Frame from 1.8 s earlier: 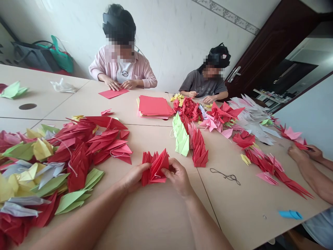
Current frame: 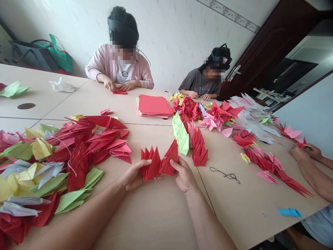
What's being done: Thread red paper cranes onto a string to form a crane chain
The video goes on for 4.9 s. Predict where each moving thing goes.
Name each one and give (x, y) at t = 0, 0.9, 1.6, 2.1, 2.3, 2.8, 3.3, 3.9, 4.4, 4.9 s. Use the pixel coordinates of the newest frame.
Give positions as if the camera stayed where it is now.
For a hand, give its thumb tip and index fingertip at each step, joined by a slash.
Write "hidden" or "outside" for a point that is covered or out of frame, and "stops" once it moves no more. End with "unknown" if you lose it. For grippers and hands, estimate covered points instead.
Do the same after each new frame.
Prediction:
string of red paper cranes: (159, 164) (166, 158) (168, 157) (162, 163) (162, 163) (161, 161) (165, 159) (166, 157) (165, 159) (168, 155)
left hand: (154, 160)/(160, 160) (150, 169)/(157, 158) (150, 166)/(157, 157) (155, 170)/(160, 161) (156, 169)/(161, 163) (158, 161)/(161, 158) (152, 153)/(163, 155) (149, 151)/(159, 153) (147, 152)/(156, 151) (149, 154)/(152, 149)
right hand: (170, 160)/(167, 155) (180, 155)/(181, 151) (181, 158)/(182, 153) (169, 161)/(167, 156) (170, 161)/(167, 156) (169, 160)/(165, 157) (170, 161)/(170, 157) (174, 157)/(174, 154) (175, 161)/(177, 157) (178, 157)/(178, 153)

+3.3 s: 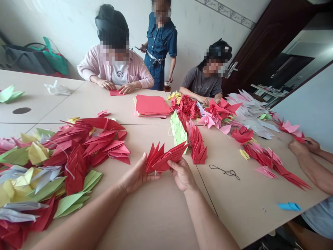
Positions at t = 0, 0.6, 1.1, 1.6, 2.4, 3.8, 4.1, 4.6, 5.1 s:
string of red paper cranes: (163, 159) (164, 156) (164, 158) (166, 155) (169, 155) (169, 156) (170, 154) stops
left hand: (150, 153)/(161, 155) (147, 151)/(158, 153) (145, 152)/(154, 151) (147, 154)/(150, 149) (150, 155)/(154, 153) (156, 164)/(158, 158) (154, 163)/(157, 156) (154, 166)/(158, 154) (152, 155)/(156, 156)
right hand: (168, 160)/(169, 156) (172, 157)/(172, 153) (174, 160)/(175, 156) (176, 156)/(176, 152) (177, 155)/(178, 151) (177, 155)/(176, 149) (182, 151)/(180, 145) (177, 154)/(179, 145) (175, 153)/(174, 153)

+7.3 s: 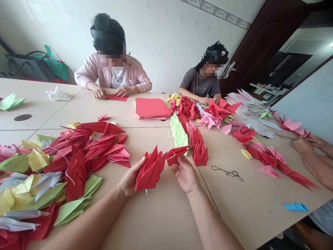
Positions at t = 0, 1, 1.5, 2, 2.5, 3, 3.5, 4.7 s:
string of red paper cranes: (155, 167) (173, 165) (176, 166) (182, 179) (184, 175) (186, 179) (167, 188) (169, 161)
left hand: (147, 156)/(158, 163) (144, 151)/(147, 148) (152, 233)/(162, 210) (117, 243)/(128, 242) (185, 190)/(184, 173) (181, 190)/(181, 175) (152, 181)/(174, 172) (152, 155)/(173, 156)
right hand: (177, 156)/(177, 154) (188, 150)/(185, 149) (190, 151)/(188, 148) unknown

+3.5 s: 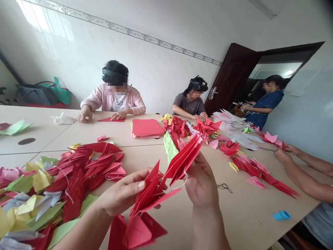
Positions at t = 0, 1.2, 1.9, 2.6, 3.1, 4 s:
string of red paper cranes: (156, 187) (159, 170) (169, 166) (178, 159) (161, 167) (153, 175)
left hand: (146, 183)/(162, 178) (146, 165)/(162, 167) (158, 182)/(157, 155) (158, 177)/(149, 155) (160, 180)/(152, 155) (153, 179)/(158, 165)
right hand: (190, 160)/(189, 154) (178, 163)/(178, 162) (185, 164)/(186, 156) (188, 160)/(191, 154) (170, 169)/(183, 150) (167, 197)/(169, 157)

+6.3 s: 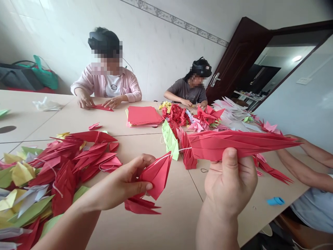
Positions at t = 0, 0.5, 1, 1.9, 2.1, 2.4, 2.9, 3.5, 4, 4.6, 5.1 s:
string of red paper cranes: (208, 148) (212, 149) (213, 153) (184, 163) (171, 165) (166, 167) (164, 166) (185, 151) (195, 152) (217, 165) (185, 167)
left hand: (153, 183)/(158, 172) (153, 189)/(163, 168) (153, 180)/(155, 191) (150, 178)/(153, 184) (150, 178)/(144, 184) (148, 175)/(139, 173) (152, 175)/(143, 163) (143, 168)/(146, 148) (156, 184)/(159, 173) (147, 176)/(150, 185) (147, 181)/(141, 183)
right hand: (229, 146)/(233, 130) (241, 147)/(247, 129) (248, 149)/(247, 131) (209, 158)/(205, 148) (181, 161)/(176, 158) (180, 160)/(175, 161) (172, 162)/(166, 158) (182, 150)/(176, 147) (201, 149)/(197, 142) (220, 164)/(217, 156) (176, 170)/(168, 162)

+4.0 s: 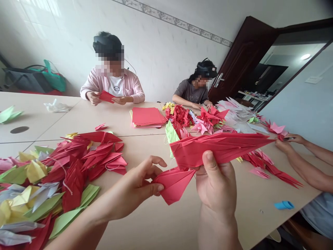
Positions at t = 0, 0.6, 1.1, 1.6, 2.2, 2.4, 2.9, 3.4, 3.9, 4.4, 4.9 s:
string of red paper cranes: (200, 153) (224, 166) (191, 167) (178, 161) (164, 170) (164, 181) (155, 208) (141, 207) (141, 208) (141, 210) (137, 205)
left hand: (162, 183)/(165, 173) (153, 176)/(156, 184) (154, 180)/(148, 182) (154, 172)/(144, 162) (164, 173)/(156, 179) (165, 181)/(163, 185) (146, 190)/(162, 190) (137, 188)/(152, 197) (141, 195)/(151, 197) (137, 195)/(145, 188) (133, 190)/(140, 187)
right hand: (206, 149)/(202, 143) (227, 164)/(224, 156) (183, 169)/(175, 162) (183, 177)/(167, 160) (158, 174)/(155, 170) (161, 184)/(159, 183) (153, 211)/(151, 189) (147, 219)/(157, 190) (143, 240)/(145, 209) (148, 235)/(149, 205) (147, 245)/(150, 221)

